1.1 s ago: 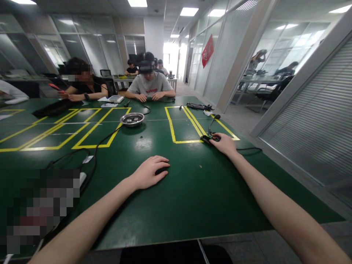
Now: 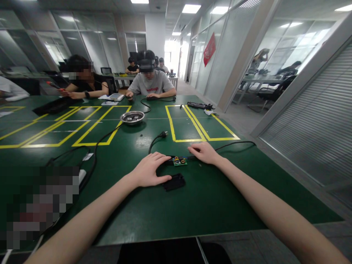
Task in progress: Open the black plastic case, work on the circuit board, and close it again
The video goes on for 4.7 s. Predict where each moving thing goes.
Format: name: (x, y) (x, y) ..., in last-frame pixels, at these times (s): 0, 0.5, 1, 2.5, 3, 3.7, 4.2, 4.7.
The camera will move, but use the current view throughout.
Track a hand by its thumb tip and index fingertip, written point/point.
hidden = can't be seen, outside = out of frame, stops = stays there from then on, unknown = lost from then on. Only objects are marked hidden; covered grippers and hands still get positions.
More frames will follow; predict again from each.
green circuit board with attached power cord: (180, 161) (173, 167) (170, 164) (170, 165) (171, 178) (170, 175) stops
left hand: (171, 178)/(173, 159) (171, 178)/(173, 158) (169, 175)/(171, 158) (157, 160)/(154, 165) (164, 166)/(156, 177) (162, 162)/(158, 170) stops
right hand: (187, 149)/(193, 156) (179, 156)/(188, 164) (177, 155)/(183, 163) (178, 152)/(188, 164) (176, 167)/(188, 174) (175, 166)/(179, 170) (173, 167)/(171, 171) (173, 166)/(170, 168)

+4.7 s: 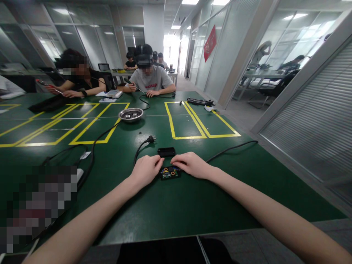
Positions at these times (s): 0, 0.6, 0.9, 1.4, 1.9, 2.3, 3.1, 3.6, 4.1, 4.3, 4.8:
green circuit board with attached power cord: (169, 172) (169, 172) (170, 171) (169, 168) (169, 165) (169, 165) hidden hidden hidden hidden hidden
black plastic case cover: (167, 152) (167, 152) (167, 152) (167, 152) (167, 151) (168, 155) (171, 163) (170, 163) (169, 161) (167, 162) (170, 159)
flat black plastic case base: (171, 175) (170, 175) (171, 173) (169, 171) (169, 169) (169, 169) (170, 168) (169, 168) (169, 166) (168, 167) (170, 164)
left hand: (162, 159)/(159, 168) (162, 160)/(157, 166) (163, 161)/(160, 167) (163, 158)/(164, 160) (162, 155)/(162, 150) (169, 173)/(168, 148) (169, 171)/(165, 164) (170, 168)/(163, 164) (170, 167)/(165, 164) (170, 166)/(164, 165) (169, 166)/(166, 159)
right hand: (173, 164)/(170, 165) (173, 162)/(167, 160) (174, 159)/(170, 159) (172, 158)/(168, 156) (173, 154)/(170, 146) (176, 157)/(170, 148) (176, 170)/(173, 165) (172, 171)/(164, 161) (169, 168)/(168, 159) (171, 169)/(165, 161) (171, 166)/(169, 157)

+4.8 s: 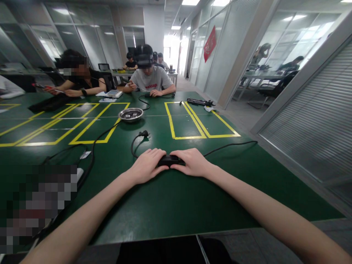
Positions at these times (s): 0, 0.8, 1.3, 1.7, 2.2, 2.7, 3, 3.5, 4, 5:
black plastic case cover: (170, 159) (166, 164) (206, 125) (220, 130) (225, 129) (221, 130) (222, 130) (225, 133) stops
flat black plastic case base: (170, 164) (170, 169) (205, 129) (219, 133) (224, 132) (220, 133) (220, 133) (219, 135) stops
left hand: (169, 166)/(165, 159) (169, 167)/(166, 167) (164, 163)/(168, 158) (165, 166)/(168, 163) stops
right hand: (170, 167)/(169, 157) (170, 173)/(160, 161) (203, 128)/(205, 120) (217, 131)/(222, 127) (221, 130)/(227, 127) (216, 133)/(222, 130) (216, 132)/(223, 130) (229, 128)/(225, 132) (217, 133)/(221, 132) (219, 133)/(224, 133)

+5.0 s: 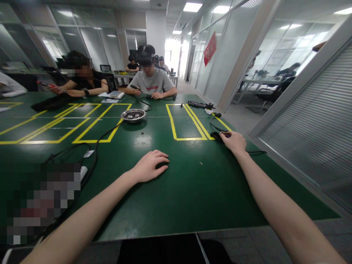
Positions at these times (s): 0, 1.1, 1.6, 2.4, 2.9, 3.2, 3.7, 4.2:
green circuit board with attached power cord: (224, 135) (179, 159) (177, 161) (169, 161) (170, 159) (174, 166) (173, 171) (171, 169)
black plastic case cover: (225, 133) (169, 159) (168, 153) stops
flat black plastic case base: (217, 137) (175, 178) (175, 178) (174, 175) (172, 174) stops
left hand: (167, 167)/(170, 165) (170, 175)/(173, 158) (170, 174)/(172, 154) (169, 172)/(170, 153) (166, 157)/(164, 154) (163, 156)/(152, 166) (163, 160)/(153, 170) (166, 161)/(157, 170)
right hand: (219, 134)/(223, 135) (183, 157)/(179, 155) (182, 155)/(188, 160) (173, 157)/(181, 162) (174, 155)/(181, 161) (180, 156)/(188, 164) (177, 164)/(187, 171) (177, 162)/(184, 169)

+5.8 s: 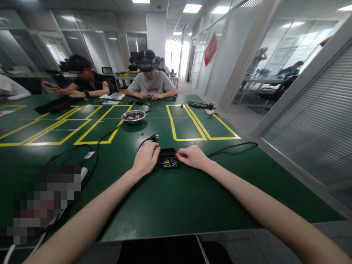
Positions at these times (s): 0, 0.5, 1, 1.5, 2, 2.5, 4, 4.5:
black plastic case cover: (167, 153) (170, 155) (173, 161) (172, 161) (171, 160) (166, 161) (194, 134) (220, 132)
flat black plastic case base: (171, 166) (171, 166) (172, 166) (171, 167) (170, 165) (168, 167) (194, 137) (219, 135)
left hand: (159, 148)/(159, 149) (168, 170)/(170, 148) (168, 170)/(168, 158) (169, 169)/(167, 160) (169, 166)/(167, 161) (170, 161)/(163, 169) (162, 158)/(166, 153) (164, 164)/(169, 161)
right hand: (176, 155)/(179, 159) (177, 155)/(173, 150) (178, 167)/(174, 161) (175, 171)/(172, 160) (172, 167)/(170, 160) (174, 164)/(167, 161) (192, 139)/(190, 128) (216, 134)/(219, 129)

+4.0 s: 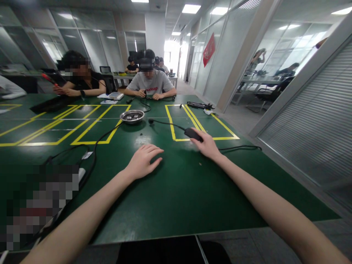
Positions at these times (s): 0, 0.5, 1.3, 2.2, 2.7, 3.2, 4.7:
green circuit board with attached power cord: hidden hidden (214, 135) (218, 135) (222, 134) (192, 145) (172, 165)
black plastic case cover: (193, 134) (218, 132) (218, 130) (220, 133) (224, 133) (193, 142) (169, 151)
flat black plastic case base: (193, 137) (217, 135) (214, 136) (214, 136) (215, 137) (185, 152) (176, 178)
left hand: (161, 158)/(165, 153) (163, 164)/(168, 162) (164, 165)/(168, 162) (164, 165)/(166, 166) (165, 165)/(167, 166) (166, 165)/(171, 159) (169, 174)/(170, 155)
right hand: (190, 139)/(189, 128) (215, 134)/(218, 129) (219, 131)/(220, 131) (211, 135)/(217, 134) (218, 133)/(221, 132) (188, 150)/(186, 143) (175, 167)/(178, 165)

